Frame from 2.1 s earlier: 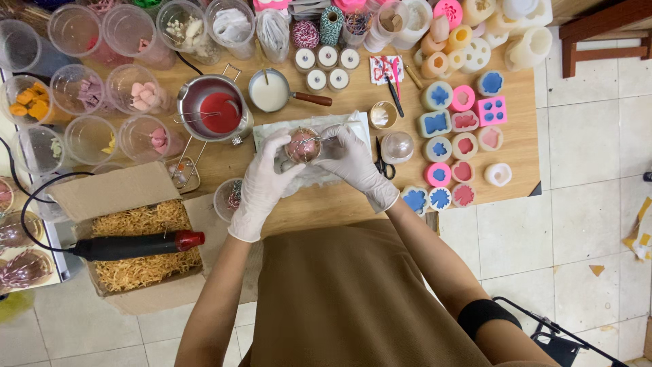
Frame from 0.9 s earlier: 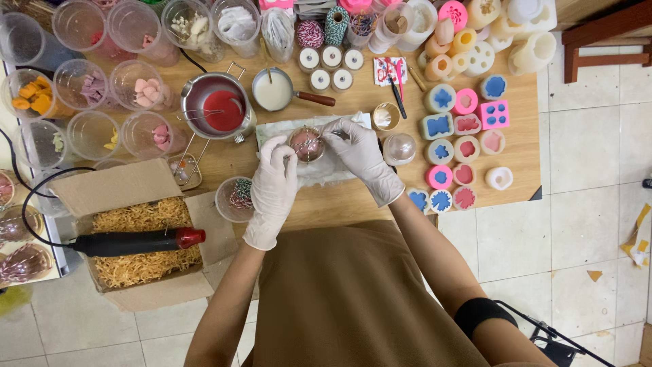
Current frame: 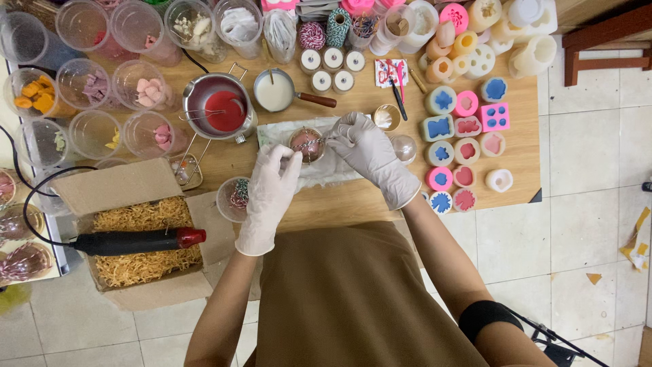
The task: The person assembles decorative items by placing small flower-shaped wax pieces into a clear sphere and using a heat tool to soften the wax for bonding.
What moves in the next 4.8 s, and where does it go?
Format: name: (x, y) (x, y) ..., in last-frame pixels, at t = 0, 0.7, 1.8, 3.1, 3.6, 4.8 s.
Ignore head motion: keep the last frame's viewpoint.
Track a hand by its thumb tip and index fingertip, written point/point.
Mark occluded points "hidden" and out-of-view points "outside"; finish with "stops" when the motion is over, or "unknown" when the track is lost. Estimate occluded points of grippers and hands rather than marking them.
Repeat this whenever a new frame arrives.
clear-domed cup with pink wax decoration: (307, 145) (309, 144) (312, 148) (317, 135) (321, 140) (323, 155)
green and white twine piece: (310, 143) (311, 140) (307, 144) (316, 143) (319, 143) (322, 153)
left hand: (299, 160)/(293, 160) (304, 145)/(304, 136) (314, 148)/(316, 140) (311, 145)/(307, 140) (315, 145)/(311, 141) (316, 154)/(313, 149)
right hand: (331, 144)/(336, 136) (324, 140)/(320, 131) (313, 144)/(307, 135) (321, 145)/(327, 141) (319, 144)/(317, 136) (324, 151)/(321, 136)

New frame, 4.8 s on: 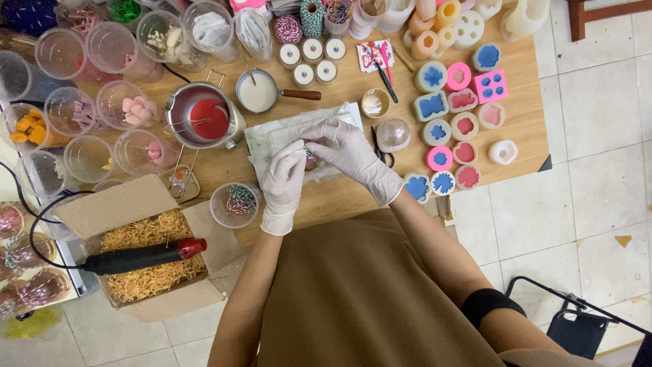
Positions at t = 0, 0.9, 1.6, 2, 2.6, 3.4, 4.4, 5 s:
green and white twine piece: (309, 153) (309, 159) (312, 160) (312, 161) (314, 158) (303, 168) (313, 158) (315, 154)
left hand: (304, 154)/(299, 149) (303, 168)/(296, 165) (306, 178)/(303, 172) (312, 183)/(289, 163) (312, 179)/(288, 151) (315, 173)/(286, 141) (324, 176)/(290, 141) (322, 170)/(314, 166)
right hand: (311, 151)/(307, 136) (317, 150)/(318, 143) (320, 149)/(322, 142) (331, 150)/(334, 134) (311, 183)/(312, 123) (310, 166)/(303, 162) (323, 165)/(324, 157) (324, 160)/(323, 158)

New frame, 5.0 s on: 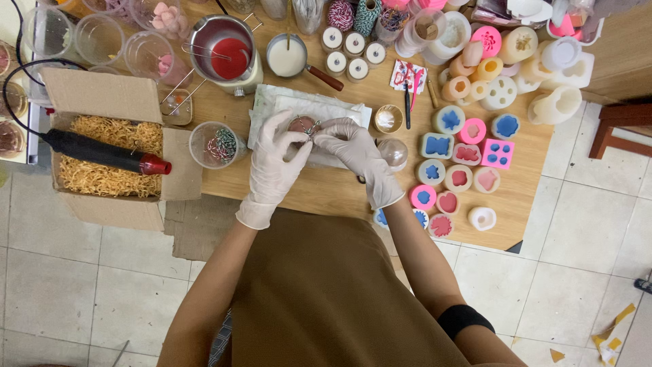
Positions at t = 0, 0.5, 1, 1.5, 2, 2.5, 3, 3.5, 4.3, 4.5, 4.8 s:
clear-domed cup with pink wax decoration: (304, 131) (307, 131) (299, 131) (225, 132) outside outside outside outside hidden hidden hidden
green and white twine piece: (312, 131) (309, 131) (303, 132) (232, 131) outside outside outside hidden hidden hidden hidden
left hand: (311, 147)/(304, 139) (293, 130)/(285, 120) (295, 151)/(284, 95) (237, 155)/(222, 108) outside outside outside outside (311, 181)/(313, 140) (326, 183)/(324, 148) (337, 172)/(337, 141)
right hand: (318, 141)/(318, 140) (321, 139)/(324, 137) (340, 145)/(345, 139) (315, 126)/(318, 113) (245, 103)/(249, 87) (254, 110)/(258, 98) (249, 111)/(255, 95) (217, 122)/(227, 103) (374, 140)/(383, 105) (390, 130)/(395, 105) (402, 112)/(412, 108)

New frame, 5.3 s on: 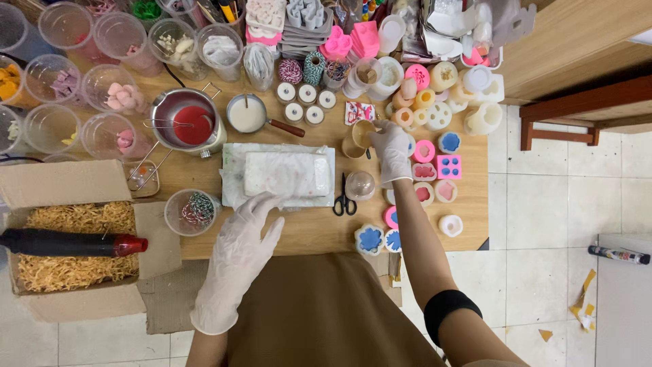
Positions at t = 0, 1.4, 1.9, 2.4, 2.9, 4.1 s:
small brown paper cup: (364, 134) (269, 145) (279, 153) (285, 158) (278, 163) (257, 169)
small round white insert: hidden hidden outside outside (367, 160) (256, 168)
left hand: (280, 222)/(276, 196) (277, 157)/(270, 126) (301, 149)/(303, 124) (285, 170)/(288, 143) (278, 195)/(260, 152) (268, 207)/(260, 174)
right hand: (368, 134)/(375, 123) (372, 89)/(384, 74) outside outside (380, 160)/(379, 162) (267, 194)/(269, 174)

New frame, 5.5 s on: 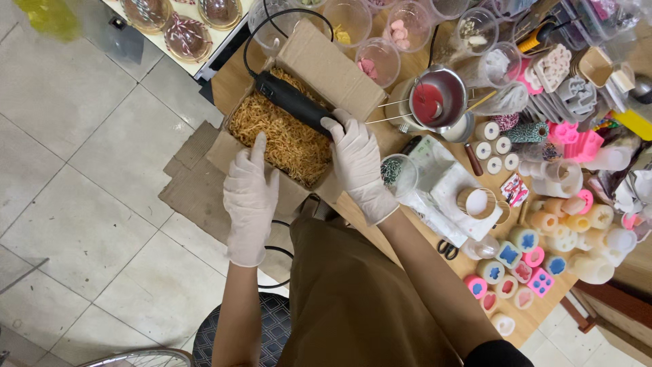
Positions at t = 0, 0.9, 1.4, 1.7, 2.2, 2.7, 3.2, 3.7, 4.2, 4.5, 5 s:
bunch of tan shredded paper: hidden (306, 142) (319, 133) (352, 115) (568, 50) (627, 167) (572, 243) (528, 241) (533, 237) (515, 235) (534, 240)
left hand: (276, 172)/(255, 135) (305, 159)/(291, 97) (295, 147)/(289, 129) (286, 135)/(284, 136) (282, 149)/(276, 136) (380, 181)/(382, 108) (578, 245)/(584, 235) (548, 213)/(547, 234) (552, 222)/(574, 232) (546, 206)/(554, 197) (493, 199)/(496, 189)
right hand: (330, 150)/(325, 117) (303, 160)/(299, 119) (336, 132)/(329, 115) (378, 107)/(377, 91) (603, 53)/(633, 26) (649, 172)/outside (572, 259)/(595, 255) (536, 272)/(553, 244) (523, 247)/(540, 240) (496, 246)/(516, 237) (537, 251)/(535, 236)

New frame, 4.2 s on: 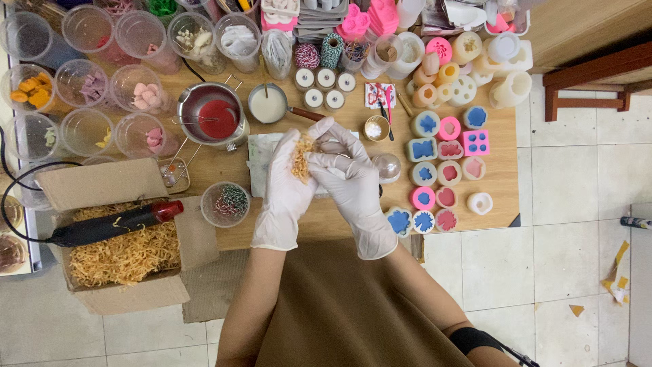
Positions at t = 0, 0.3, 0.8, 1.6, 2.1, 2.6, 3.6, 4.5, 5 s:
small brown paper cup: (294, 145) (294, 145) (294, 145) (305, 154) (310, 155) (308, 153) (306, 157) (309, 158) (290, 162)
bunch of tan shredded paper: (303, 158) (299, 164) (346, 137) (305, 152) (309, 154) (308, 152) (305, 157) (309, 158) (290, 162)
left hand: (295, 135)/(327, 121) (274, 131)/(295, 105) (268, 149)/(272, 134) (286, 164)/(282, 143) (303, 161)/(297, 148) (302, 164)/(299, 155) (307, 165)/(295, 135) (302, 158)/(294, 146) (240, 174)/(232, 164)
right hand: (311, 169)/(314, 152) (306, 182)/(311, 160) (354, 145)/(346, 131) (313, 155)/(317, 148) (321, 159)/(324, 140) (317, 152)/(318, 140) (316, 160)/(310, 146) (315, 158)/(319, 150) (307, 154)/(308, 143)

